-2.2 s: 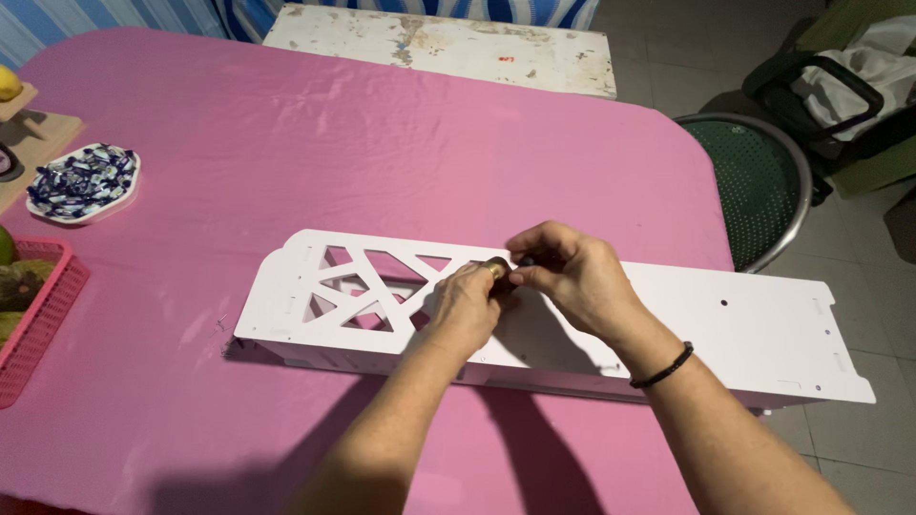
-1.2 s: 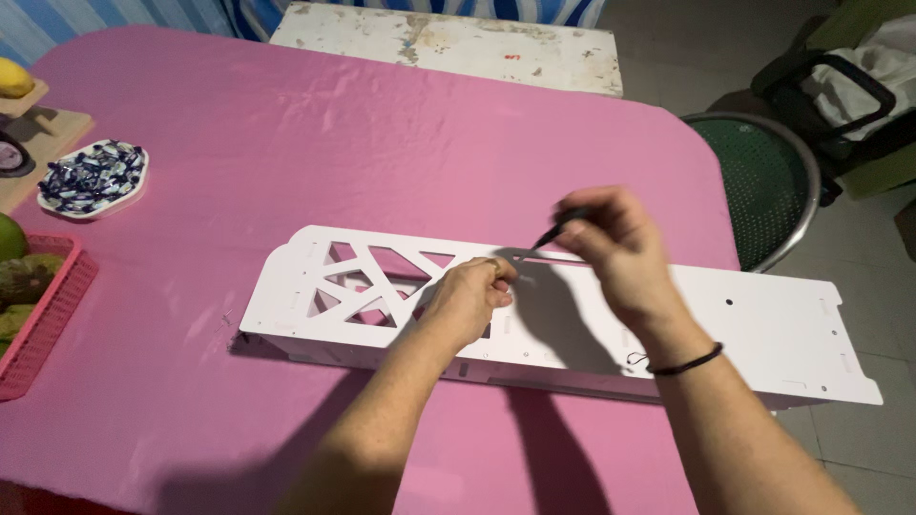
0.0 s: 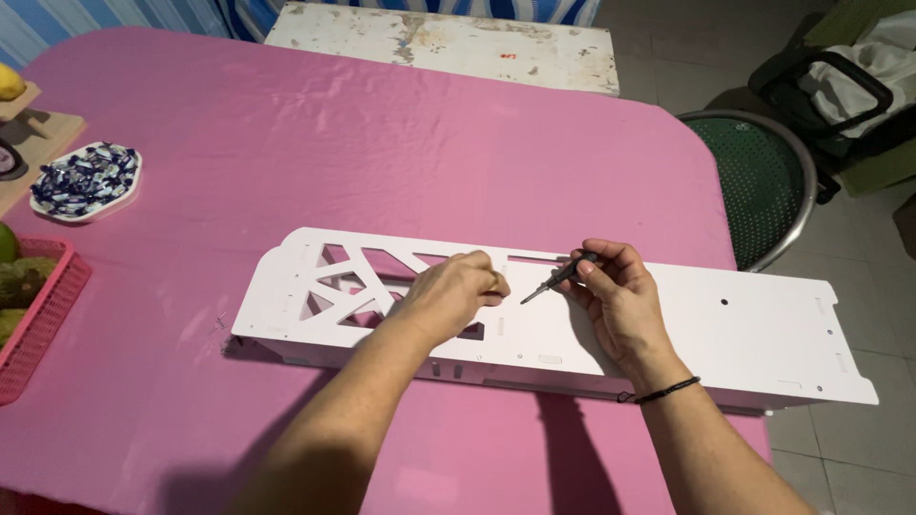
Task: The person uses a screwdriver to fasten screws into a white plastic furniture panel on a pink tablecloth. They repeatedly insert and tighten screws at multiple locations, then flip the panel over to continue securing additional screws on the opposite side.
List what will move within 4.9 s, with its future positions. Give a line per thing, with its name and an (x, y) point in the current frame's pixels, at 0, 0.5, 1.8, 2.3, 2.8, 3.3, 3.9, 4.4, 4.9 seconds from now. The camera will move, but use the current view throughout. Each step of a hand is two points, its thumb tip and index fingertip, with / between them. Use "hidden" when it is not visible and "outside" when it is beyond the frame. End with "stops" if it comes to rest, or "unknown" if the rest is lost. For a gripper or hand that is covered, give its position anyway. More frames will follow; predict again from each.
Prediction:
small black screwdriver: (558, 276) (557, 277) (564, 284) (547, 298) (511, 313) (472, 339) stops
small metal screw: hidden hidden (246, 346) (340, 346) (478, 346) hidden hidden hidden hidden
left hand: (501, 300)/(505, 293) (513, 291)/(497, 286) (236, 354)/(236, 353) (198, 306)/(195, 299) (466, 363)/(470, 342) (471, 360)/(472, 349) (477, 359)/(475, 349) (481, 361)/(475, 348) (484, 359)/(472, 348)
right hand: (584, 263)/(587, 248) (581, 264)/(582, 249) (592, 270)/(593, 255) (573, 287)/(574, 268) (525, 308)/(521, 291) (485, 349)/(472, 332) (482, 345)/(464, 322) (479, 349)/(463, 331) (460, 355)/(473, 335)

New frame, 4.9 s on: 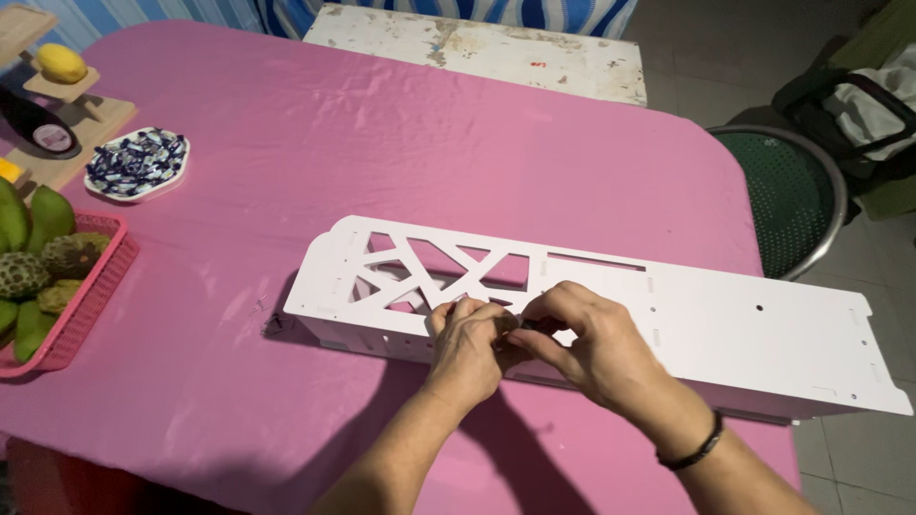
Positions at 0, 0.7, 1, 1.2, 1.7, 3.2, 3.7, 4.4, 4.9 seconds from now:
small black screwdriver: (527, 326) (536, 329) (508, 340) (519, 331) (543, 310) (527, 320) (518, 315) (525, 325) (597, 279)
left hand: (531, 350)/(518, 340) (501, 350)/(513, 341) (504, 351)/(514, 339) (511, 355)/(507, 333) (516, 358)/(513, 338) (517, 347)/(508, 334) (520, 347)/(508, 340) (511, 353)/(502, 331) (500, 340)/(514, 340)
right hand: (519, 340)/(531, 323) (549, 333)/(532, 301) (516, 361)/(524, 313) (504, 357)/(510, 332) (546, 302)/(559, 289) (529, 337)/(506, 306) (511, 331)/(520, 311) (531, 338)/(517, 313) (628, 274)/(634, 255)

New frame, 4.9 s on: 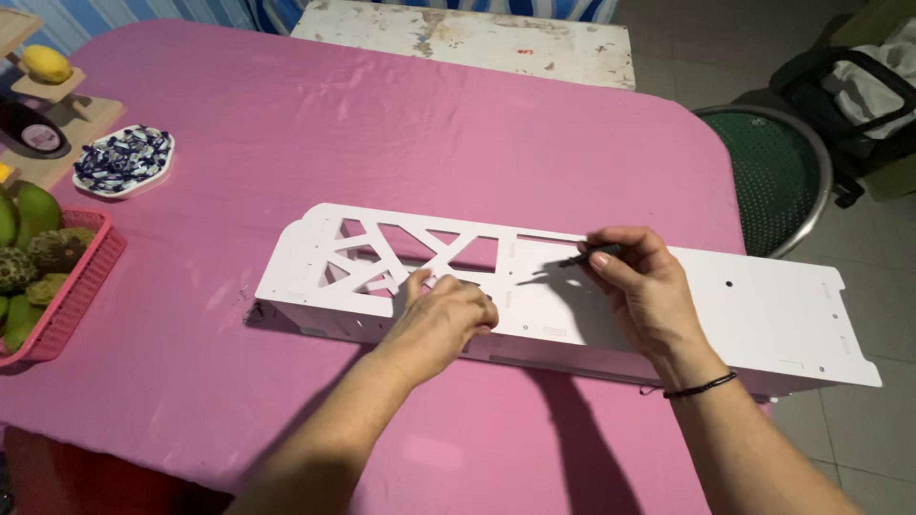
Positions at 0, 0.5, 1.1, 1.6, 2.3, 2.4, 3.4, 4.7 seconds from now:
small black screwdriver: (570, 262) (570, 285) (524, 294) (490, 309) (507, 289) (506, 293) (514, 288) (503, 278)
left hand: (476, 326)/(490, 325) (485, 330)/(490, 321) (493, 337)/(489, 316) (497, 328)/(495, 323) (509, 318)/(507, 309) (509, 318)/(509, 307) (511, 325)/(499, 314) (510, 322)/(493, 316)
right hand: (599, 256)/(606, 237) (597, 276)/(600, 258) (533, 287)/(531, 269) (498, 324)/(492, 305) (496, 300)/(505, 280) (504, 306)/(504, 288) (507, 299)/(503, 277) (495, 293)/(507, 275)

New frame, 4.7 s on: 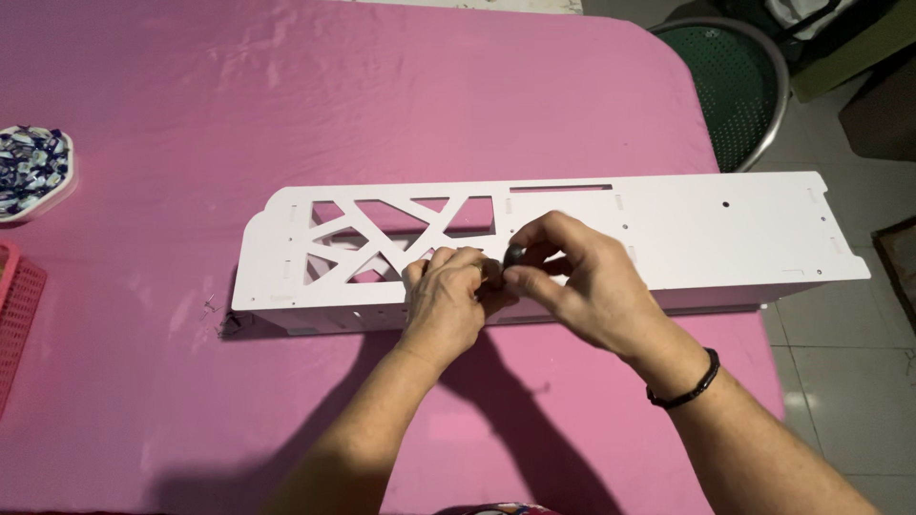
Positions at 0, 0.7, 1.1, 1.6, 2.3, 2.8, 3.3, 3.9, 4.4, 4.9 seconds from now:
small black screwdriver: (514, 257) (512, 271) (522, 257) (516, 266) (516, 272) (558, 246) (553, 256) (587, 249) (572, 223) (570, 225)
small white slotted panel: (385, 316) (385, 316) (385, 316) (385, 316) (385, 316) (385, 316) (385, 316) (385, 316) (373, 330) (369, 336)
left hand: (514, 297)/(494, 293) (514, 303)/(500, 291) (511, 303)/(501, 291) (511, 304)/(501, 294) (513, 304)/(501, 295) (494, 298)/(511, 290) (494, 298)/(503, 288) (523, 304)/(513, 285) (499, 304)/(515, 289) (531, 295)/(511, 298)
right hand: (508, 276)/(516, 253) (514, 276)/(508, 249) (511, 271)/(524, 253) (515, 278)/(508, 258) (518, 270)/(518, 257) (583, 222)/(583, 199) (581, 227)/(581, 213) (581, 214)/(565, 205) (545, 222)/(543, 216) (545, 226)/(543, 220)

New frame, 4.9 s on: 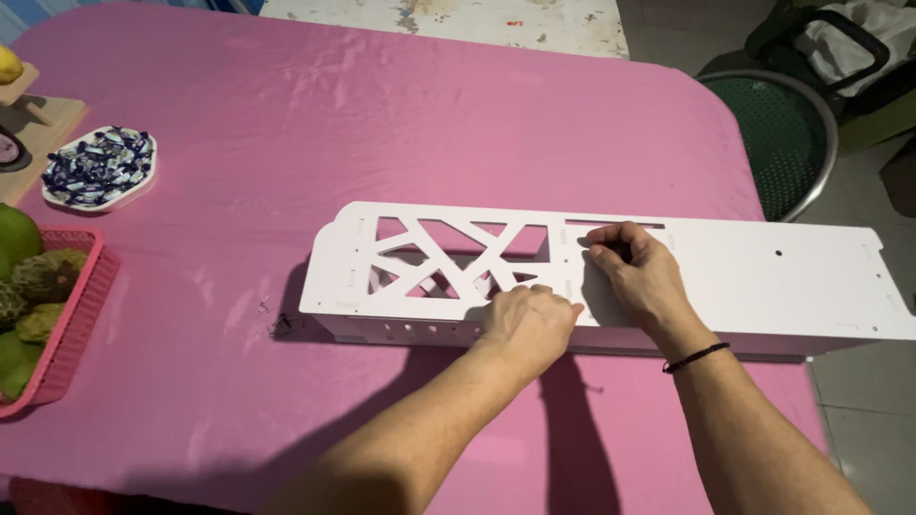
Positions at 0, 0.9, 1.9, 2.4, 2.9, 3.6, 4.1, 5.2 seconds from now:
small black screwdriver: (618, 250) hidden hidden hidden hidden hidden (654, 244) (587, 265)
white plastic shelf unit with lattice cutouts: (607, 282) (611, 288) (593, 272) stops
small white slotted panel: (434, 332) (424, 393) stops
left hand: (576, 314)/(554, 316) (501, 336)/(540, 319) (536, 305)/(532, 307) (515, 306)/(538, 301) (496, 260)/(482, 282) (287, 342)/(280, 333) (562, 314)/(560, 286) (552, 317)/(555, 293)
right hand: (594, 249)/(592, 243) (576, 222)/(589, 221) (572, 213)/(583, 209) (573, 211)/(584, 206) (577, 211)/(585, 209) (597, 215)/(592, 198) (668, 193)/(658, 180) (587, 233)/(580, 230)

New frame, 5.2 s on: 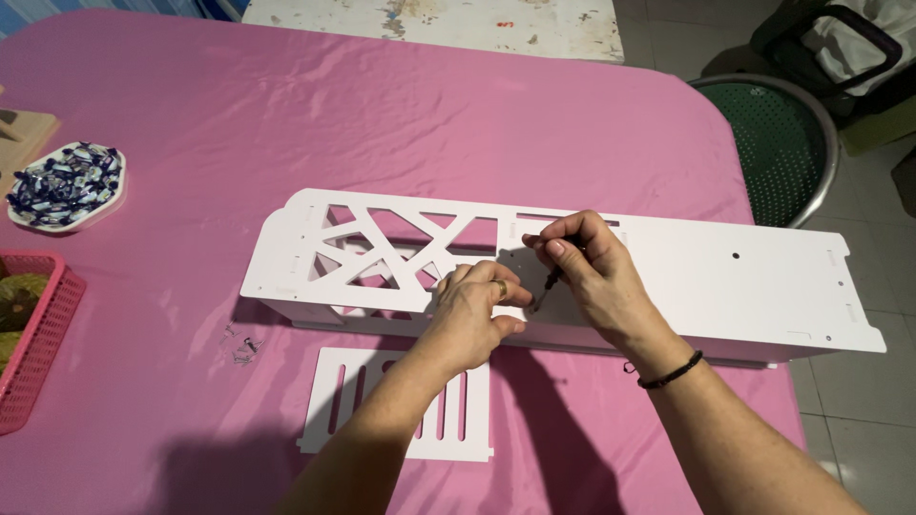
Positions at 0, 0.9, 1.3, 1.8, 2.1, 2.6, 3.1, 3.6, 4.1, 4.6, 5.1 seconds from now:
small black screwdriver: (554, 275) (548, 278) (539, 284) (555, 285) (545, 291) (541, 288) (545, 289) (546, 285) (556, 276) (611, 275) (608, 278)
left hand: (523, 328)/(526, 303) (521, 319)/(524, 300) (523, 312)/(529, 303) (539, 312)/(536, 301) (532, 311)/(539, 307) (543, 309)/(537, 297) (526, 315)/(529, 304) (540, 320)/(533, 295) (537, 323)/(530, 300) (519, 305)/(539, 301) (529, 302)/(536, 299)
right hand: (553, 242)/(546, 239) (537, 264)/(533, 259) (545, 284)/(538, 270) (544, 299)/(550, 277) (554, 299)/(538, 280) (539, 309)/(532, 280) (535, 303)/(537, 280) (550, 290)/(546, 275) (565, 274)/(559, 248) (644, 254)/(650, 232) (643, 255)/(647, 237)

